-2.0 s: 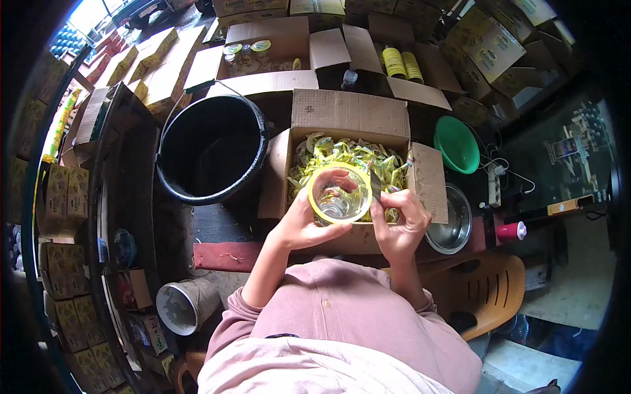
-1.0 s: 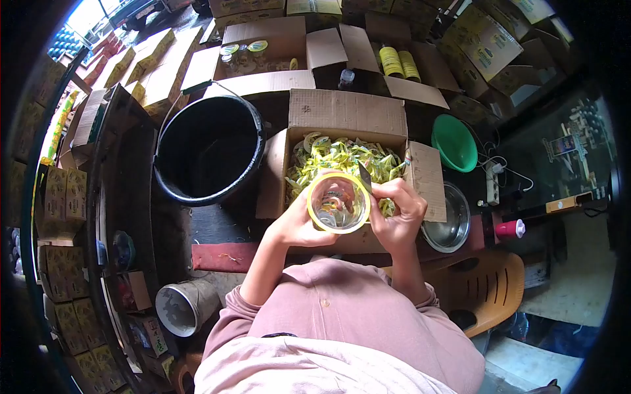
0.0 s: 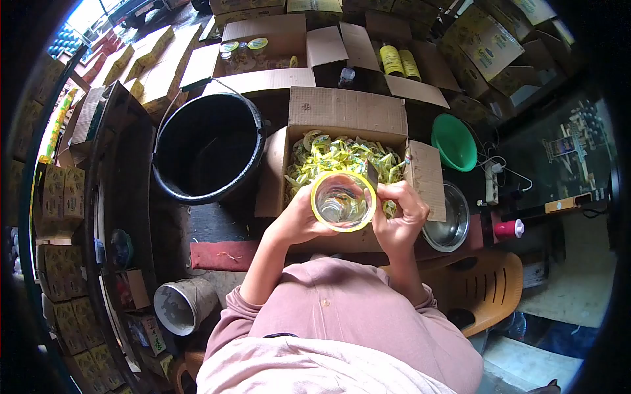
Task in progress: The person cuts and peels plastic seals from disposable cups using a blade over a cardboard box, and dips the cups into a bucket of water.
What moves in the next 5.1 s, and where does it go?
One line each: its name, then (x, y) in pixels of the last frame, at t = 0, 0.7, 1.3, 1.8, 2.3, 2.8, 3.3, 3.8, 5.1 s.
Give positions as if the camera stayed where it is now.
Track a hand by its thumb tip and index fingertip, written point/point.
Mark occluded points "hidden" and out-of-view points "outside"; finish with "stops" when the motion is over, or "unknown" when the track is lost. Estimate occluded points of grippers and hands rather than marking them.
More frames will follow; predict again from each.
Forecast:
clear plastic cup with yellow rim: (342, 203) (341, 199) (346, 207) (328, 201) (334, 210) (328, 195) (323, 177) (328, 182) (331, 213)
flat metal blade: (373, 177) (376, 182) (374, 176) (363, 188) (367, 185) (376, 183) (374, 185) (427, 191) (420, 213)
left hand: (350, 229)/(350, 183) (341, 221)/(345, 171) (341, 229)/(356, 182) (342, 231)/(328, 167) (342, 243)/(339, 178) (340, 223)/(328, 163) (332, 200)/(302, 152) (338, 202)/(303, 159) (337, 216)/(312, 173)
right hand: (374, 193)/(377, 189) (374, 198)/(379, 196) (373, 196)/(380, 193) (362, 205)/(368, 204) (365, 205)/(371, 201) (371, 199)/(379, 198) (369, 197)/(377, 195) (425, 196)/(429, 194) (418, 214)/(429, 205)

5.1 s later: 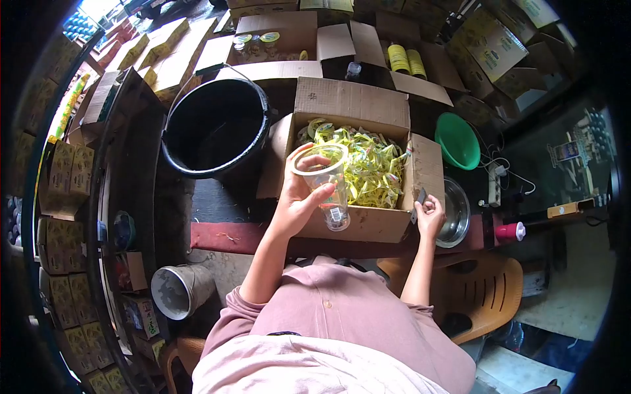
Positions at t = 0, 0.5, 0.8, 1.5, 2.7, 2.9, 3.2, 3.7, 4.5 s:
clear plastic cup with yellow rim: (326, 185) (230, 147) (219, 144) (235, 115) (353, 76) (353, 80) (355, 78) (353, 70) (353, 70)
clear plastic cup with yellow rim: (293, 56) (293, 56) (293, 56) (293, 56) (293, 56) (293, 56) (293, 56) (295, 56) (304, 39)
left hand: (331, 186)/(310, 145) (200, 142)/(225, 129) (197, 142)/(222, 131) (180, 175)/(215, 161) (205, 138)/(196, 130) (205, 139)/(196, 132) (206, 141)/(197, 133) (208, 136)/(198, 130) (210, 137)/(185, 123)
right hand: (417, 204)/(429, 196) (350, 167)/(361, 152) (215, 188)/(206, 142) (244, 138)/(239, 114) (345, 80)/(355, 74) (344, 87)/(351, 82) (349, 91)/(355, 79) (298, 59)/(303, 48) (302, 42)/(302, 16)

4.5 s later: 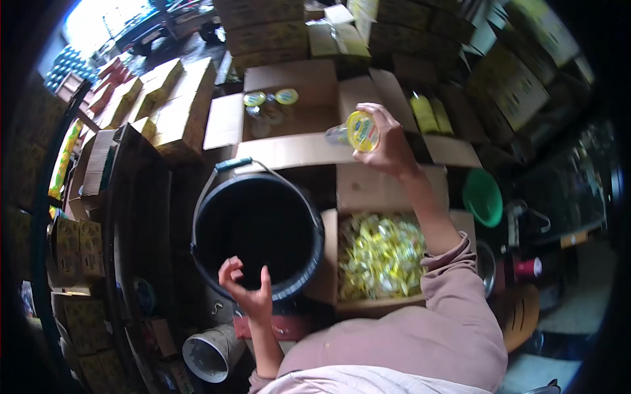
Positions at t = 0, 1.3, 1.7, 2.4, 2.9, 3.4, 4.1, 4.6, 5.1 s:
flat metal blade: hidden (465, 290) (283, 294) (230, 285) (231, 289) (234, 288) (254, 320) (237, 310) (242, 319)
clear plastic cup with yellow rim: (355, 132) (247, 242) (250, 247) (251, 248) stops
left hand: (263, 271)/(231, 261) (268, 260)/(241, 243) (266, 266)/(243, 244) (267, 267)/(238, 243) (269, 269)/(241, 244) (270, 269)/(240, 244) (266, 270)/(239, 245) (268, 280)/(247, 249) (266, 274)/(243, 246)
right hand: (360, 147)/(360, 110) (459, 287)/(464, 281) (320, 280)/(312, 266) (262, 284)/(251, 270) (264, 286)/(252, 272) (267, 285)/(256, 273) (299, 307)/(282, 296) (281, 293)/(268, 282) (282, 305)/(271, 292)

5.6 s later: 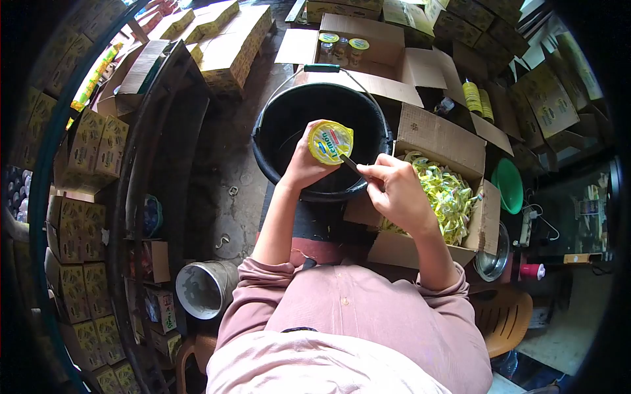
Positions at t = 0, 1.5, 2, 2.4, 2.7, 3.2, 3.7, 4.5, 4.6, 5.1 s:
flat metal blade: (351, 164) (348, 146) (348, 149) (350, 150) (372, 139) (399, 160) (447, 210) (491, 253) (494, 256) (518, 264)
clear plastic cup with yellow rim: (330, 144) (336, 152) (337, 152) (338, 153) (335, 147) (323, 140) (302, 135) (313, 112) (303, 145) (299, 157)
left hand: (343, 161)/(331, 124) (345, 173)/(343, 136) (346, 175)/(344, 136) (347, 174)/(345, 138) (345, 166)/(338, 130) (332, 156)/(327, 120) (312, 158)/(320, 126) (318, 129)/(327, 93) (311, 166)/(313, 129) (313, 175)/(295, 153)
right hand: (374, 183)/(363, 171) (369, 149)/(353, 148) (369, 150)/(349, 152) (377, 150)/(360, 153) (405, 143)/(387, 140) (414, 178)/(414, 159) (448, 230)/(455, 216) (484, 267)/(491, 261) (487, 270)/(495, 263) (511, 277)/(517, 269)

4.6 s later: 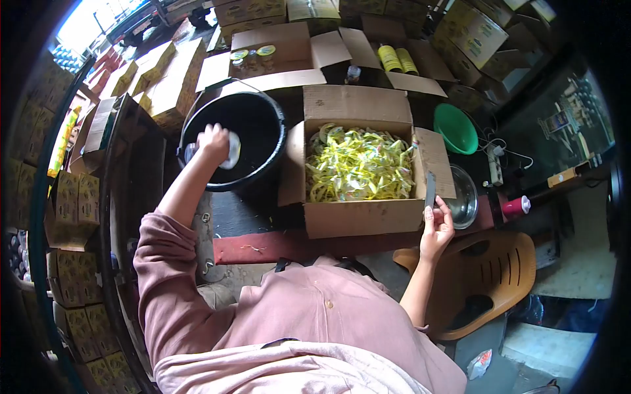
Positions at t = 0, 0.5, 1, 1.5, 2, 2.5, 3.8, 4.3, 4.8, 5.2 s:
flat metal blade: (430, 191) (474, 195) (463, 191) (451, 153) (434, 146) (424, 142) (428, 144) (425, 138) (427, 145) (422, 153)
clear plastic cup with yellow rim: (215, 151) (214, 161) (212, 167) (221, 166) (363, 143) (401, 156) (412, 179) (403, 158) (402, 173) (414, 183)
left hand: (225, 165)/(221, 135) (228, 171)/(212, 159) (225, 178)/(208, 166) (236, 177)/(216, 171) (371, 141)/(355, 129) (403, 180)/(386, 137) (418, 201)/(425, 192) (403, 175)/(393, 141) (411, 190)/(412, 169) (420, 205)/(427, 192)
right hand: (428, 210)/(435, 199) (471, 211)/(476, 201) (460, 200)/(462, 194) (449, 164)/(451, 159) (433, 157)/(436, 152) (434, 153)/(430, 144) (424, 159)/(425, 142) (425, 148)/(427, 127) (421, 157)/(421, 139) (422, 163)/(422, 146)

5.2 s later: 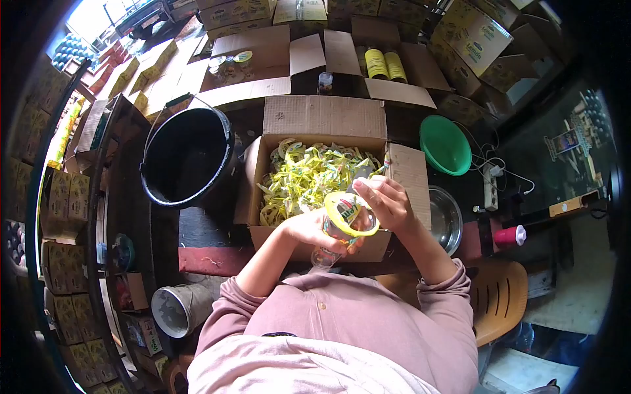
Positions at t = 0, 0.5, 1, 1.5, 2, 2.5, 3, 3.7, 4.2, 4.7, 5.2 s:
flat metal blade: (357, 189) (365, 167) (365, 178) (356, 189) (342, 195) (340, 167) (371, 167) (360, 183) stops
clear plastic cup with yellow rim: (342, 226) (334, 210) (341, 205) (341, 232) (326, 236) (310, 227) (320, 186) (322, 188) (328, 192) (328, 192) (332, 198)
left hand: (344, 254)/(361, 238) (335, 220)/(346, 183) (353, 226)/(353, 196) (344, 255)/(363, 237) (302, 234)/(358, 241) (309, 248)/(337, 222) (329, 211)/(317, 165) (334, 213)/(302, 160) (332, 217)/(291, 166) (330, 216)/(299, 165) (330, 222)/(296, 171)
right hand: (360, 199)/(353, 181) (362, 190)/(357, 180) (365, 189)/(349, 173) (359, 207)/(347, 189) (343, 207)/(338, 193) (377, 181)/(356, 144) (375, 182)/(376, 170) (356, 199)/(363, 192) (361, 196)/(363, 182) (359, 196)/(361, 181) (365, 195)/(365, 183)

